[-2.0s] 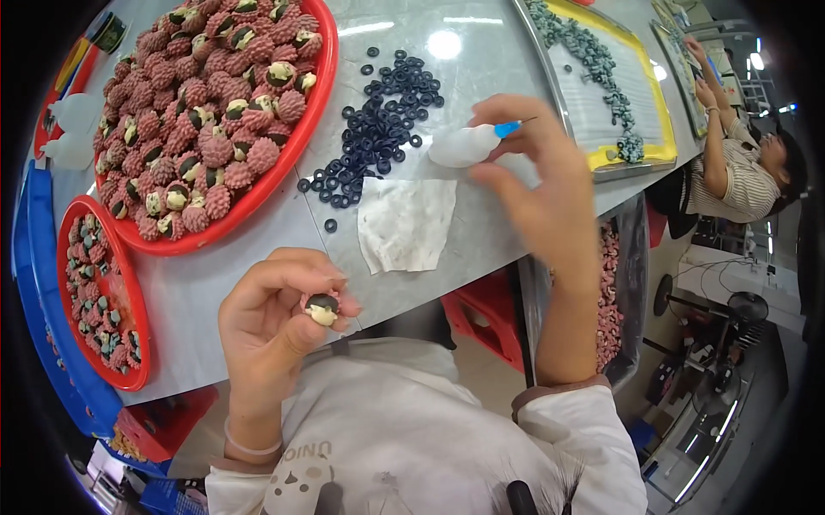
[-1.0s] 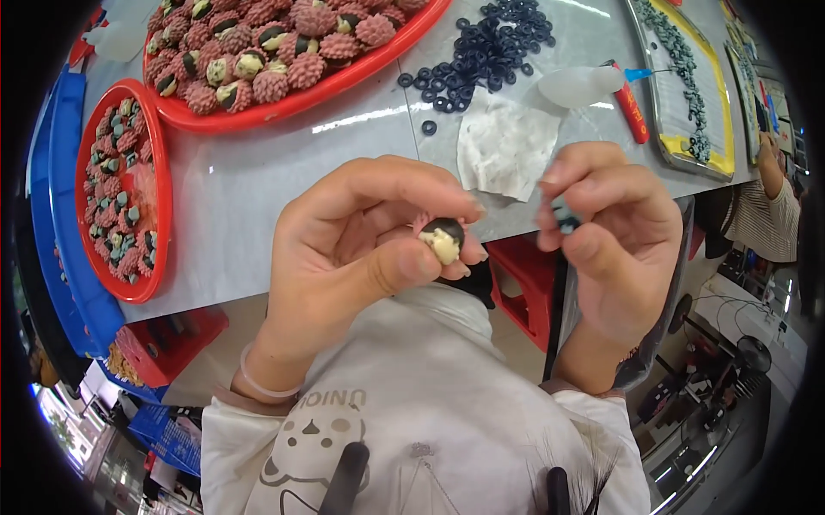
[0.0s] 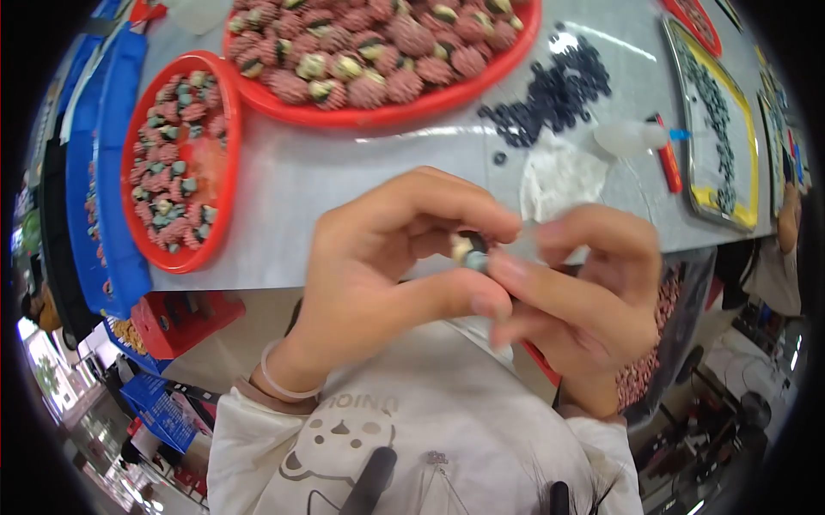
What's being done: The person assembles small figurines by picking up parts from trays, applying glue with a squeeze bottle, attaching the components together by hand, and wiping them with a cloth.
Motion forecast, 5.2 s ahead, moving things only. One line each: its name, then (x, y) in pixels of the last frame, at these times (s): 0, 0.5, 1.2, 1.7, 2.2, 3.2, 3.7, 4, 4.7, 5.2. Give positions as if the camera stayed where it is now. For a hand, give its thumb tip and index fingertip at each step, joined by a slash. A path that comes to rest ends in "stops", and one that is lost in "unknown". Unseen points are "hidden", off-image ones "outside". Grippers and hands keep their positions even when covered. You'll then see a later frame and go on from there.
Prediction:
translucent glue bottle with blue needle tip: (630, 138) (621, 137) (687, 230) (637, 221) (668, 239) (635, 134) stops
pink and cream figurine head: hidden (411, 31) (486, 216) (487, 216) (484, 207) (487, 218) (483, 226) (502, 241) (534, 270) (515, 247)
small blue-grey figurine body: hidden hidden hidden hidden hidden (705, 119) (750, 147) (711, 235) (568, 278) (528, 257)
left hand: (494, 289)/(483, 192) (411, 0)/outside (493, 227)/(485, 187) (492, 228)/(493, 186) (492, 219)/(489, 179) (489, 226)/(483, 198) (482, 235)/(485, 203) (501, 245)/(503, 209) (545, 284)/(525, 219) (543, 303)/(515, 216)
right hand: (518, 298)/(539, 274) (617, 147)/(636, 110) (696, 262)/(694, 186) (680, 249)/(658, 169) (691, 295)/(695, 214) (715, 122)/(718, 112) (756, 151)/(751, 132) (741, 241)/(713, 210) (566, 301)/(602, 258) (533, 280)/(557, 265)

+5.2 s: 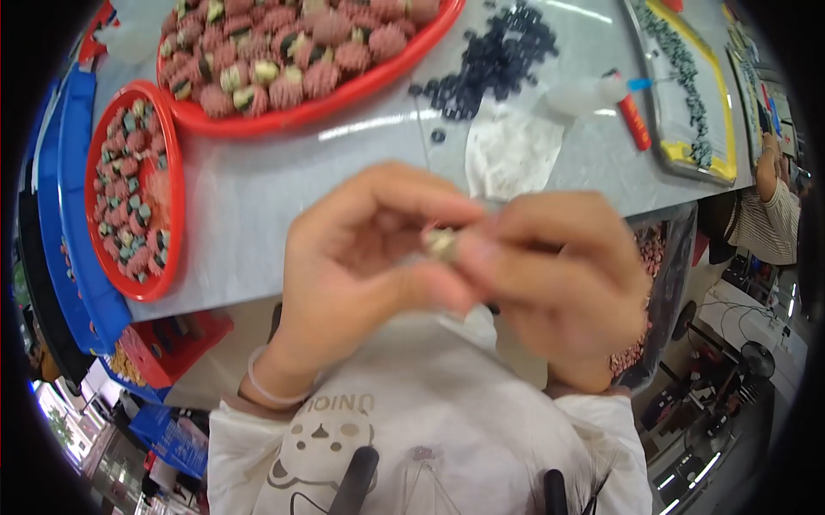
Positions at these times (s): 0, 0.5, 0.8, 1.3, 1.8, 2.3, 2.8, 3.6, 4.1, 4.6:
pink and cream figurine head: (441, 242) (125, 211) hidden hidden hidden hidden hidden hidden hidden hidden
pile of blue-grey figurine bodies: (683, 71) (672, 65) (642, 20) (649, 57) (658, 73) (679, 112) (668, 116) (669, 114) (689, 124) (689, 124)
left hand: (474, 303)/(443, 206) (178, 250)/(156, 209) (298, 260)/(306, 239) (307, 258)/(326, 246) stops
right hand: (477, 271)/(496, 254) (695, 72)/(699, 57) (656, 34)/(649, 11) outside (645, 39)/(646, 35) (695, 84)/(692, 70) (685, 119)/(674, 95) (688, 110)/(685, 87) (621, 58)/(617, 45) (690, 112)/(687, 101)

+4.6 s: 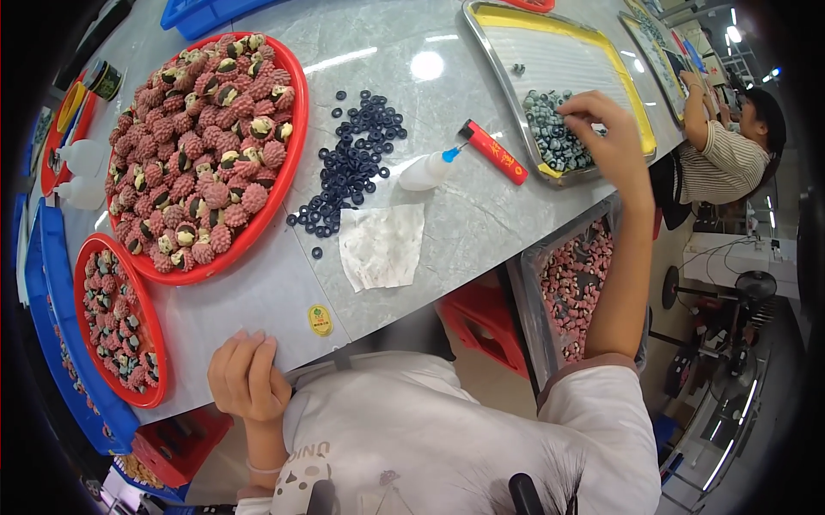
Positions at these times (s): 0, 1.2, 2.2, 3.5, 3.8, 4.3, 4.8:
translucent glue bottle with blue needle tip: (424, 171) (424, 171) (424, 171) (424, 171) (424, 171) (465, 172) (507, 212)
red lighter: (495, 152) (485, 142) (504, 148) (507, 157) (472, 149) (431, 166) (431, 166)
left hand: (256, 358)/(265, 343) (213, 207)/(203, 178) (317, 342)/(308, 311) stops
right hand: (578, 115)/(572, 105) (495, 144)/(487, 114) (521, 118)/(513, 162) (517, 101)/(505, 156) (491, 138)/(487, 133) (472, 180)/(475, 135) (530, 212)/(529, 174)

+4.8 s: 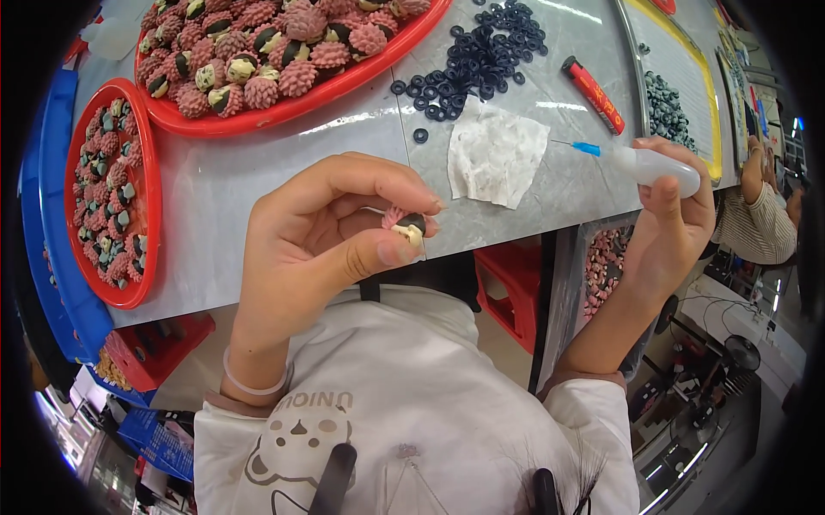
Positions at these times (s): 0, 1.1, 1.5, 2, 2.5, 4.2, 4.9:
translucent glue bottle with blue needle tip: (651, 169) (640, 177) (693, 197) (610, 203) (649, 221) (599, 120) (599, 120)
pink and cream figurine head: (405, 227) (404, 227) (418, 212) (413, 201) (416, 195) (459, 267) (447, 260)
small blue-grey figurine body: hidden hidden hidden hidden hidden (533, 275) (476, 265)
left hand: (410, 245)/(414, 198) (422, 245)/(409, 200) (421, 229)/(426, 169) (412, 212)/(418, 157) (418, 207)/(417, 159) (461, 291)/(448, 205) (457, 286)/(441, 227)
right hand: (673, 178)/(663, 145) (650, 168)/(653, 152) (731, 210)/(701, 163) (676, 236)/(638, 143) (689, 300)/(691, 193) (551, 301)/(570, 240) (463, 298)/(507, 261)

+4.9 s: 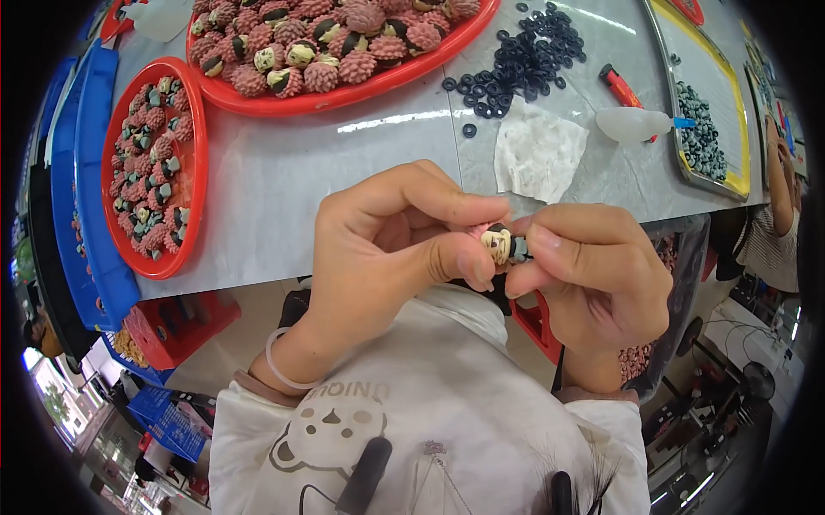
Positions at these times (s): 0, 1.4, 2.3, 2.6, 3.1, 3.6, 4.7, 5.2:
translucent glue bottle with blue needle tip: (633, 124) (633, 124) (700, 208) (670, 186) (651, 221) (627, 120) (640, 124) (640, 124)
pink and cream figurine head: hidden hidden (472, 185) (472, 193) (475, 189) (468, 199) (525, 233) (514, 237)
small blue-grey figurine body: hidden hidden hidden hidden hidden hidden (638, 220) (581, 245)
left hand: (502, 264)/(487, 213) outside (474, 197)/(472, 149) (478, 205)/(472, 153) (491, 211)/(478, 151) (476, 220)/(454, 170) (538, 246)/(515, 190) (521, 255)/(504, 185)
right hand: (504, 281)/(549, 245) (691, 152)/(703, 138) (723, 237)/(706, 165) (720, 219)/(672, 139) (654, 304)/(671, 179) (619, 137)/(653, 115) (672, 215)/(638, 180) (601, 263)/(595, 202)

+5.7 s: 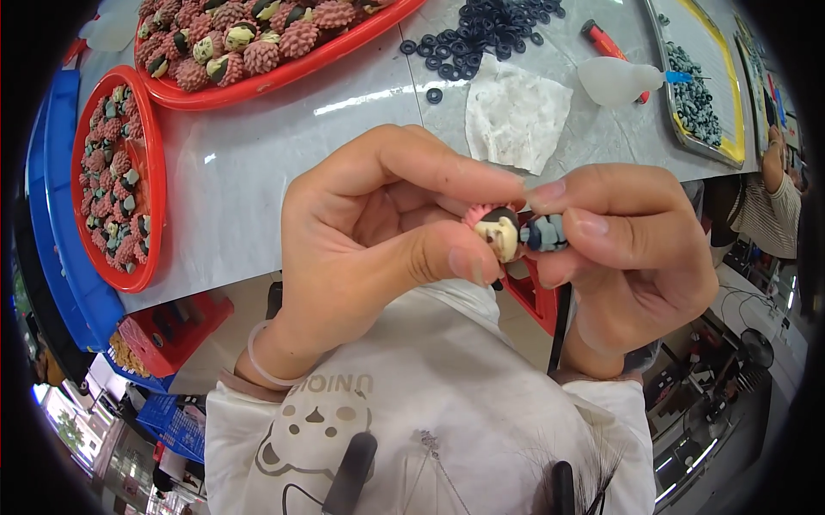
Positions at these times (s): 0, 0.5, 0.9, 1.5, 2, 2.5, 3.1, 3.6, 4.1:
translucent glue bottle with blue needle tip: (619, 81) (619, 81) (619, 81) (669, 109) (687, 147) (681, 167) (638, 215) (649, 94) (620, 86)
pink and cream figurine head: (494, 230) (480, 215) (106, 113) hidden hidden hidden hidden hidden hidden
small blue-grey figurine body: (545, 233) (513, 219) (114, 132) hidden hidden hidden hidden hidden hidden
pink and cream figurine head: hidden hidden hidden hidden (314, 100) (430, 165) (439, 173) (437, 176) (443, 178)
left hand: (500, 261)/(479, 173) (494, 266)/(469, 169) (108, 137)/(118, 67) (258, 1)/outside (311, 111)/(315, 44) (435, 173)/(441, 125) (450, 189)/(439, 131) (433, 186)/(434, 139) (440, 190)/(427, 152)
right hand: (549, 253)/(577, 231) (517, 223)/(551, 220) (685, 244)/(676, 198) (679, 110)/(684, 80) (708, 163)/(689, 112) (729, 200)/(683, 119) (657, 265)/(696, 143) (638, 112)/(679, 96) (700, 95)/(705, 79)

